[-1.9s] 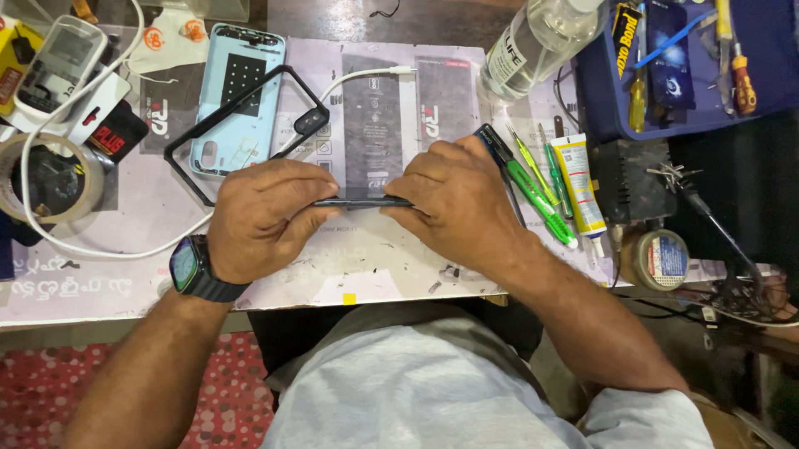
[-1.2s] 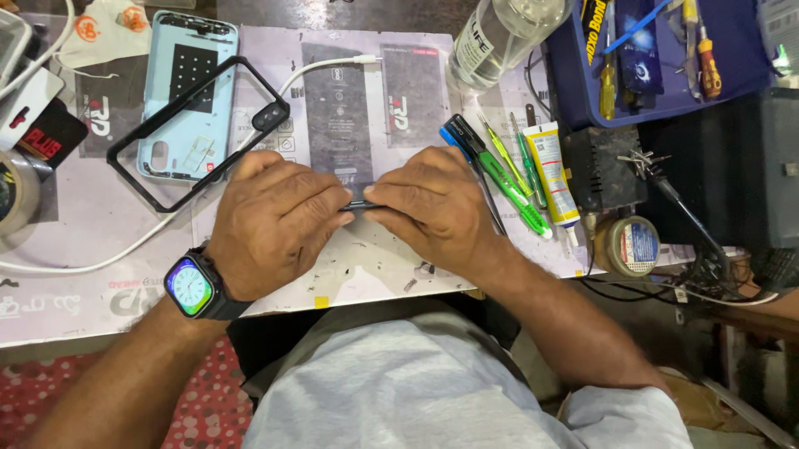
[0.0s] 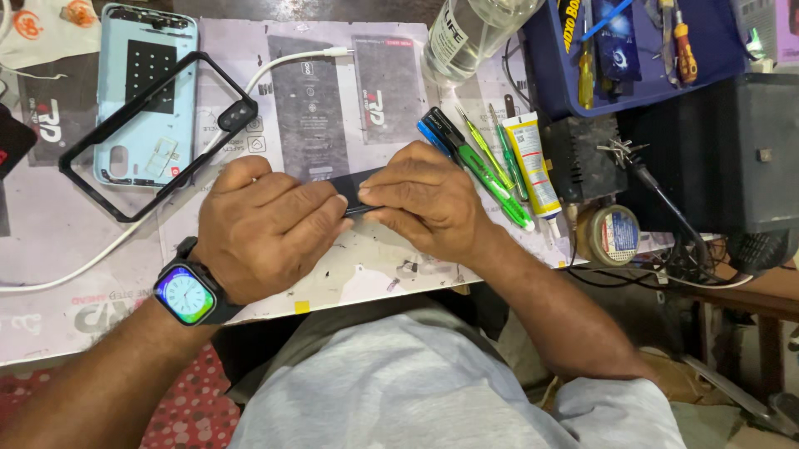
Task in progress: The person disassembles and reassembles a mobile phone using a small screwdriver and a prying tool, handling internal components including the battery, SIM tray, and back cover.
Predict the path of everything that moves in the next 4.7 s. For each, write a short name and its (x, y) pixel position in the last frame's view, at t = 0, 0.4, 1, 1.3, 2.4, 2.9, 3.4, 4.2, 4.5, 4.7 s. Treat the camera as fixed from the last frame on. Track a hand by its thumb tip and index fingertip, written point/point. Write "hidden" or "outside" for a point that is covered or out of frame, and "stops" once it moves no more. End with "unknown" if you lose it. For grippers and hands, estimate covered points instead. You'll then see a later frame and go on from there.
black smartphone: (350, 193) (354, 192) (366, 187) (370, 184) (382, 186) (351, 188) (341, 196) (325, 194) (340, 190) (347, 178)
left hand: (339, 217)/(337, 203) (334, 224)/(344, 207) (349, 212)/(351, 203) (353, 215)/(352, 212) (354, 212)/(359, 203) (307, 212)/(303, 205) (286, 216)/(285, 206) (277, 215)/(276, 206) (320, 208)/(318, 191) (332, 190)/(325, 186)
right hand: (368, 218)/(366, 192) (365, 216)/(368, 194) (377, 209)/(381, 188) (379, 204)/(386, 191) (400, 213)/(406, 181) (405, 199)/(426, 187) (400, 221)/(432, 201) (370, 212)/(372, 191) (356, 201)/(357, 180) (356, 191)/(358, 169)

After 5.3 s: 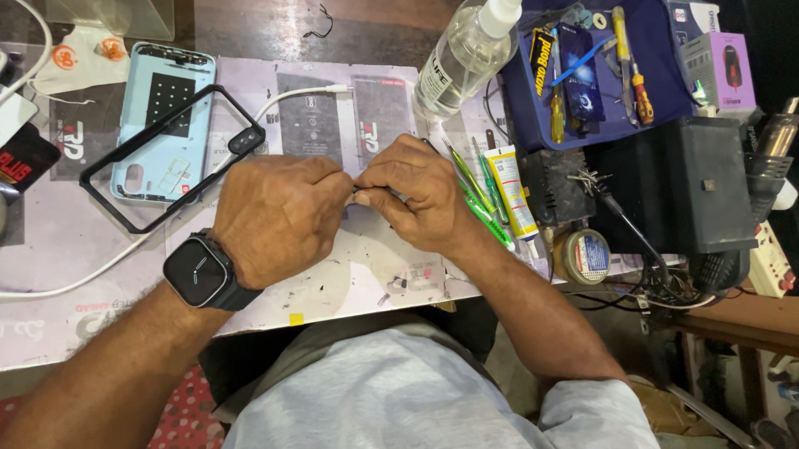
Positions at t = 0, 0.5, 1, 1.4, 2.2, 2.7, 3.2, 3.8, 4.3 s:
black smartphone: (355, 190) (354, 190) (362, 207) (356, 214) (330, 222) (336, 223) (337, 219) (325, 217) (327, 217)
left hand: (344, 201)/(336, 198) (340, 201)/(334, 200) (346, 223)/(339, 211) (347, 240)/(340, 229) (293, 242)/(293, 233) (264, 233)/(265, 233) (256, 225)/(259, 223) (260, 222)/(260, 227) (274, 227)/(267, 221)
right hand: (357, 198)/(363, 184) (356, 198)/(365, 184) (388, 227)/(388, 201) (394, 234)/(400, 214) (397, 238)/(412, 221) (396, 244)/(410, 225) (392, 245)/(423, 216) (395, 234)/(406, 218) (397, 226)/(404, 213)

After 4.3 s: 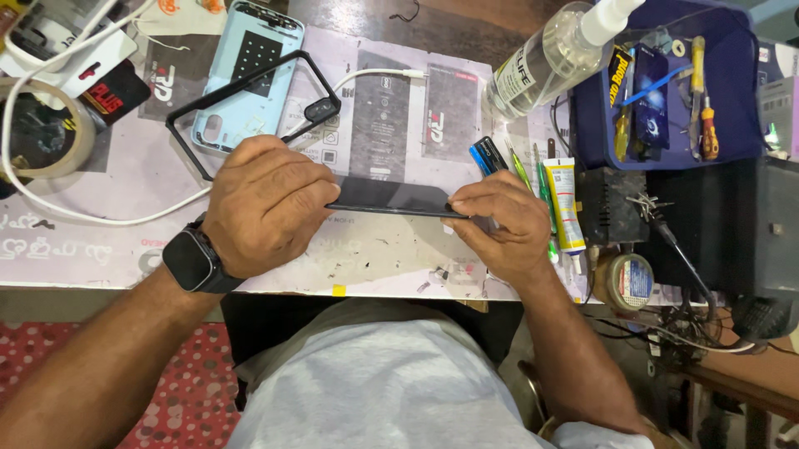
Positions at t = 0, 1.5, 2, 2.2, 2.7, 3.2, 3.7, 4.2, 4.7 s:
black smartphone: (385, 197) (481, 169) (494, 154) (434, 119) (403, 138) (426, 133) (430, 170) (401, 187) (429, 181)
left hand: (334, 198)/(332, 190) (434, 209)/(431, 98) (452, 190)/(432, 78) (373, 73)/(368, 17) (366, 99)/(382, 92) (394, 107)/(394, 82) (384, 146)/(397, 144) (365, 167)/(340, 131) (439, 205)/(442, 206)
right hand: (445, 220)/(458, 207) (454, 128)/(423, 159) (464, 118)/(429, 145) (459, 125)/(443, 107) (460, 148)/(413, 126) (400, 183)/(408, 145) (464, 218)/(461, 210) (468, 210)/(471, 212) (471, 201)/(476, 203)

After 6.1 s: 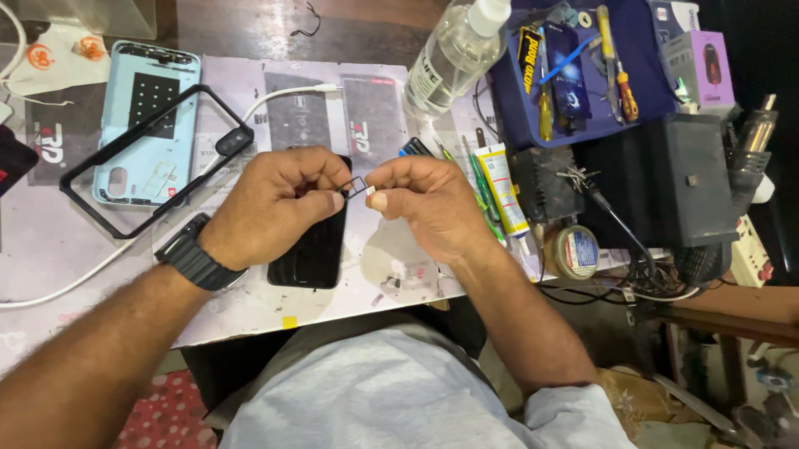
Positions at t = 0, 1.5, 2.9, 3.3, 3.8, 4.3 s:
black smartphone: (312, 227) (312, 227) (303, 225) (300, 227) (352, 221) (342, 254)
black SIM tray: (353, 188) (349, 175) (293, 218) (306, 242) (294, 222) (314, 206)
small red and white SIM card: (371, 192) (350, 180) (291, 225) (307, 244) (294, 226) (315, 209)
left hand: (337, 203)/(345, 199) (343, 195)/(345, 178) (283, 222)/(285, 224) (300, 237)/(303, 254) (284, 221)/(289, 226) (304, 204)/(307, 215)
right hand: (379, 200)/(374, 180) (363, 185)/(375, 158) (319, 233)/(361, 174) (317, 241)/(331, 165) (383, 184)/(357, 164) (384, 202)/(334, 178)

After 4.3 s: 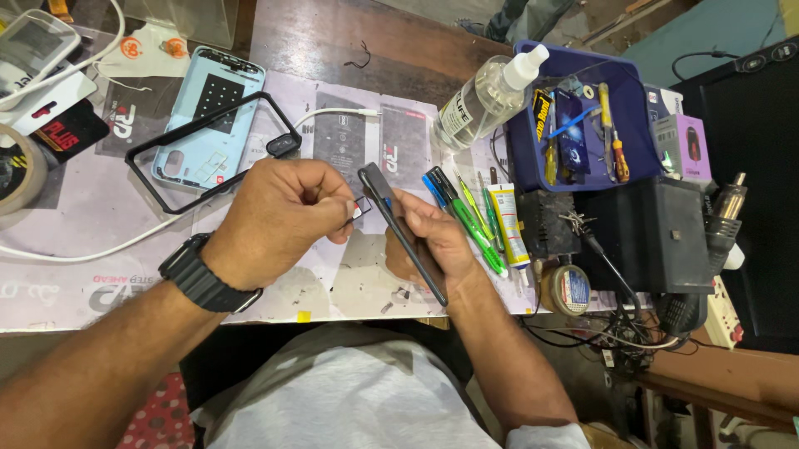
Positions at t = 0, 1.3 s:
black smartphone: (403, 233) (387, 228)
left hand: (348, 206)/(349, 216) (343, 190)/(335, 187)
right hand: (415, 215)/(370, 191) (393, 223)/(391, 177)

